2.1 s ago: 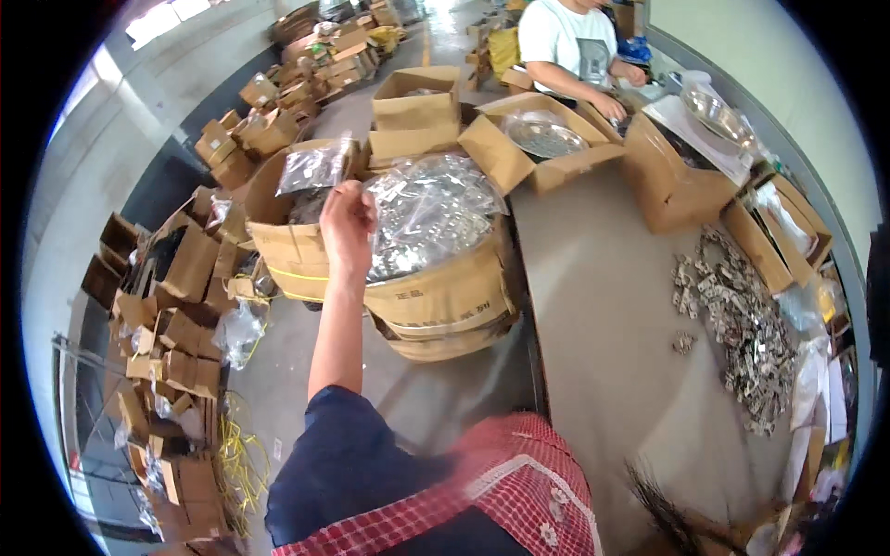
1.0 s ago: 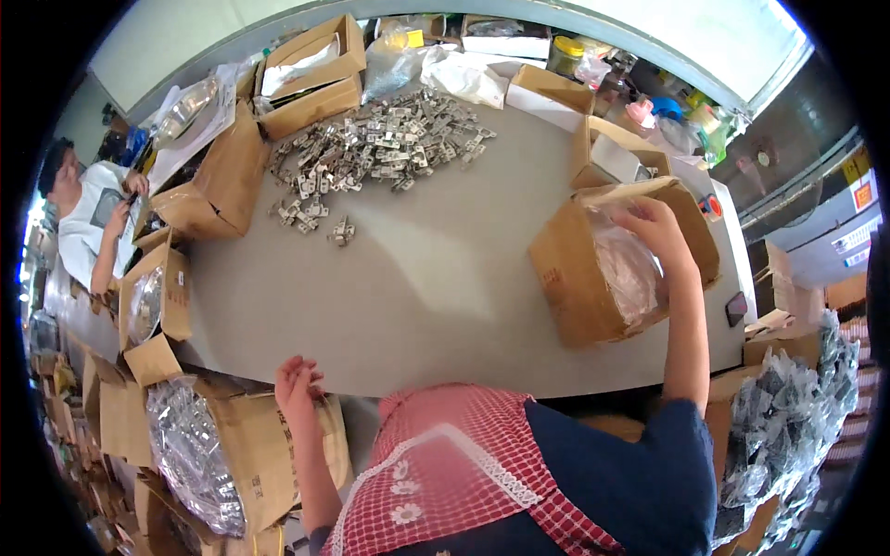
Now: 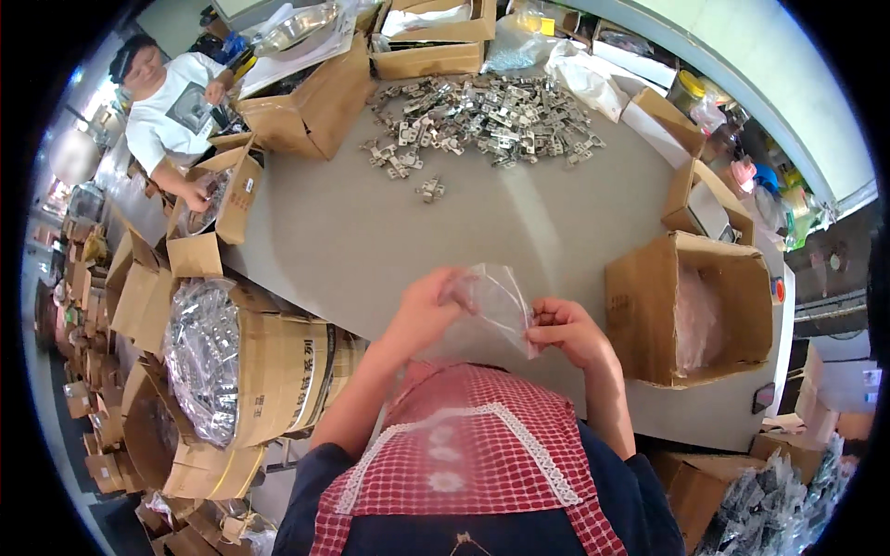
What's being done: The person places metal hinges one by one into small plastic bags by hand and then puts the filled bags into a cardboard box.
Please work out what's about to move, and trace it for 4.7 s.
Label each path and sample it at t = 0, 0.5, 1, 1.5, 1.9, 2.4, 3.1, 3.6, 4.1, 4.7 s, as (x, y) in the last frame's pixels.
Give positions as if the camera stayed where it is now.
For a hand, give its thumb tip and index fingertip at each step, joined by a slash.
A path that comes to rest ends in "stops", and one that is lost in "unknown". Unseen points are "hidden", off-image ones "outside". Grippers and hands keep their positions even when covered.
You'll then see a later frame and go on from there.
small clear zip bag: (494, 304) (447, 305) (486, 310) (483, 277) (458, 227) (467, 261) (450, 256) (483, 239) stops
metal hinge: hidden hidden hidden hidden (577, 163) (553, 211) (502, 278) (501, 257) (478, 232) (479, 234)
left hand: (457, 310)/(474, 281) (500, 328)/(489, 321) (493, 319)/(486, 325) (481, 297)/(477, 288) (436, 247)/(429, 242) (440, 261)/(430, 259) (436, 272)/(428, 269) (488, 291)/(483, 283) (467, 282)/(460, 272) (463, 286)/(456, 276)
right hand: (532, 332)/(523, 320) (499, 342)/(500, 341) (518, 310)/(520, 317) (506, 275)/(502, 249) (573, 165)/(584, 170) (546, 232)/(560, 225) (532, 273)/(534, 283) (520, 270)/(516, 277) (546, 166)/(544, 158) (524, 159)/(527, 140)

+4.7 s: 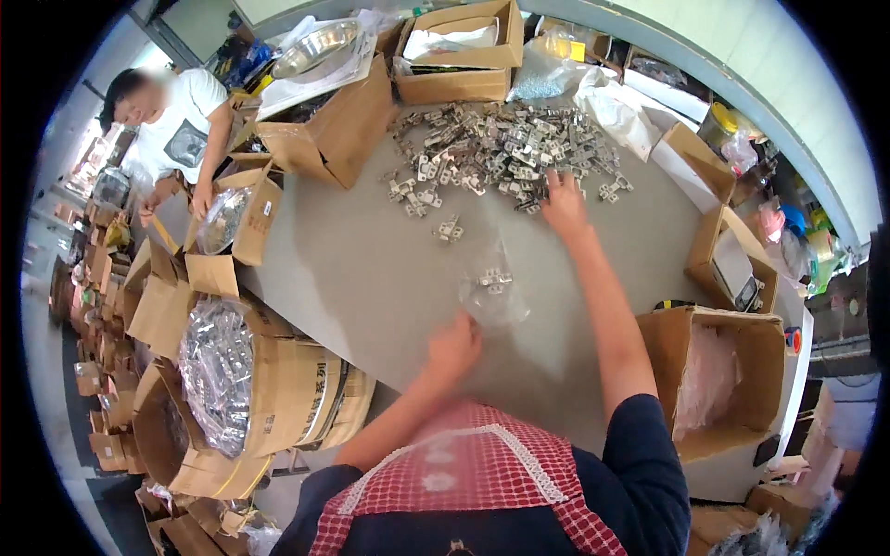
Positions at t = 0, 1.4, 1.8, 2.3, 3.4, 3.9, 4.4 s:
small clear zip bag: (494, 285) (488, 296) (491, 297) (482, 291) (483, 296) (484, 296) (485, 305)
metal hinge: (551, 185) (551, 325) (511, 314) (493, 294) (487, 293) (488, 294) (489, 304)
metal hinge: hidden (536, 221) (536, 221) (536, 221) (525, 330) (515, 336) (500, 331)
left hand: (474, 333)/(467, 322) (468, 334)/(459, 332) (488, 347)/(480, 340) (480, 340)/(470, 332) (469, 345)/(459, 339) (466, 339)/(456, 336) (482, 354)/(474, 351)
right hand: (547, 200)/(551, 180) (548, 344)/(561, 348) (501, 342)/(514, 340) (518, 310)/(510, 309) (536, 359)/(548, 346) (521, 349)/(524, 349) (507, 347)/(506, 345)

